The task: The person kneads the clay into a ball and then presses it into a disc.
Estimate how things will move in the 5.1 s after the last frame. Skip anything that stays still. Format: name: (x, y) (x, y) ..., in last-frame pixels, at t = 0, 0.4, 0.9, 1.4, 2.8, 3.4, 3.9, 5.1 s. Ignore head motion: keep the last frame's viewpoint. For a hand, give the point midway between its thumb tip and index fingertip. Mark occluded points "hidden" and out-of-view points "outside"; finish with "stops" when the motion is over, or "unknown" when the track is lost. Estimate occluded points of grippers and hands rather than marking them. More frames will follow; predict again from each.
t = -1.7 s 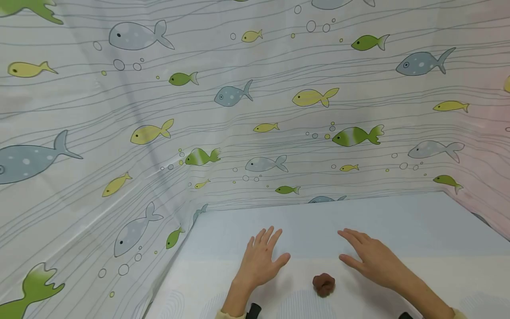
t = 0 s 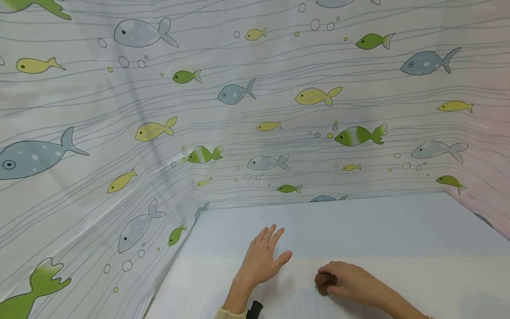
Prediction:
brown lump of clay: (324, 283) (324, 286) (332, 266) (337, 250) (326, 240) (320, 241) (311, 242) (319, 247)
right hand: (318, 284) (318, 285) (326, 264) (331, 250) (321, 237) (314, 239) (303, 240) (322, 228)

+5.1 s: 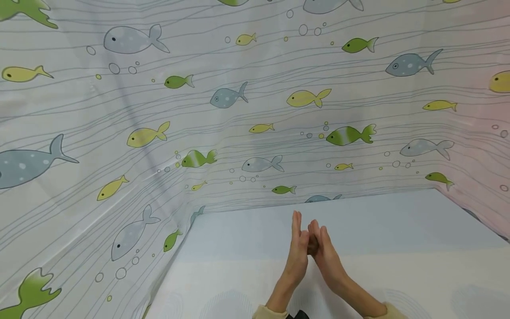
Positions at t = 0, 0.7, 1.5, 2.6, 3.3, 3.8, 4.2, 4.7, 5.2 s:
brown lump of clay: (312, 244) (317, 238) (316, 236) (299, 246) (311, 249) (314, 258) (306, 253) (304, 255) (299, 250)
left hand: (296, 221) (311, 228) (306, 230) (280, 212) (299, 226) (299, 229) (290, 220) (285, 218) (279, 215)
right hand: (316, 225) (321, 214) (318, 203) (303, 235) (312, 223) (311, 225) (307, 230) (304, 236) (304, 238)

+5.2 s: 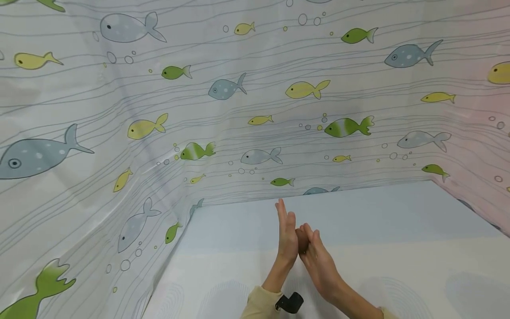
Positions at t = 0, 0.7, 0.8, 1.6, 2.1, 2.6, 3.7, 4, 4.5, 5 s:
brown lump of clay: (301, 239) (303, 240) (304, 240) (312, 237) (311, 239) (301, 240) (312, 244) (315, 236) (312, 244) (309, 245)
left hand: (281, 206) (287, 215) (288, 217) (299, 226) (296, 221) (279, 207) (299, 222) (304, 226) (298, 223) (295, 215)
right hand: (307, 227) (305, 218) (306, 217) (317, 205) (314, 210) (306, 224) (313, 208) (320, 201) (311, 216) (306, 222)

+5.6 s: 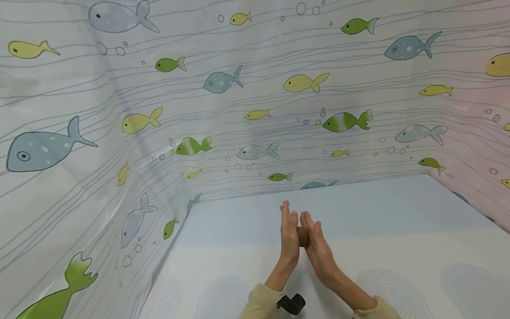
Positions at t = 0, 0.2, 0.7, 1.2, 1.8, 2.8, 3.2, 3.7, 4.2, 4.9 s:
brown lump of clay: (303, 237) (305, 238) (314, 240) (318, 237) (306, 240) (310, 239) (315, 236) (317, 234) (309, 238) (301, 234)
left hand: (285, 207) (290, 212) (305, 220) (304, 219) (289, 213) (294, 216) (300, 221) (301, 216) (291, 210) (280, 200)
right hand: (308, 218) (310, 215) (316, 206) (323, 206) (312, 215) (316, 206) (320, 200) (322, 202) (313, 213) (308, 218)

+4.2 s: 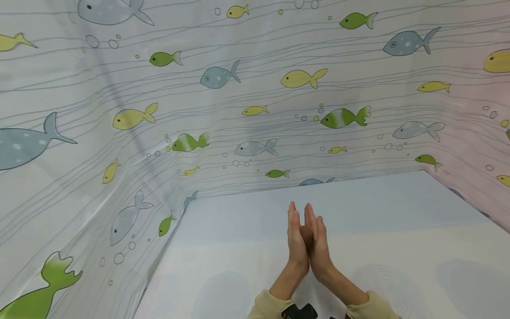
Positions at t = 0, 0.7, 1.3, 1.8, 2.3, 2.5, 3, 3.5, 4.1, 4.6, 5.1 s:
brown lump of clay: (306, 237) (297, 233) (313, 232) (316, 232) (310, 237) (307, 238) (298, 234) (299, 235) (316, 235) (314, 235) (301, 241)
left hand: (288, 208) (276, 198) (295, 214) (300, 216) (295, 213) (288, 213) (273, 204) (276, 206) (301, 216) (295, 214) (278, 206)
right hand: (310, 211) (305, 216) (318, 201) (321, 196) (309, 209) (306, 211) (303, 216) (306, 213) (318, 197) (318, 197) (301, 217)

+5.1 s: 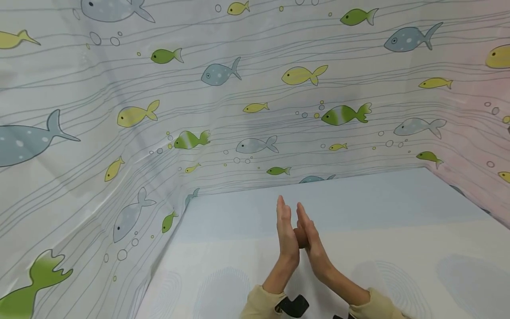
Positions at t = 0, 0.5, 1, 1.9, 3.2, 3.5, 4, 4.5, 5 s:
brown lump of clay: (300, 237) (294, 233) (312, 235) (307, 236) (307, 235) (315, 236) (316, 236) (314, 240) (304, 236)
left hand: (279, 202) (265, 190) (297, 209) (293, 204) (291, 203) (301, 211) (302, 213) (300, 209) (286, 199)

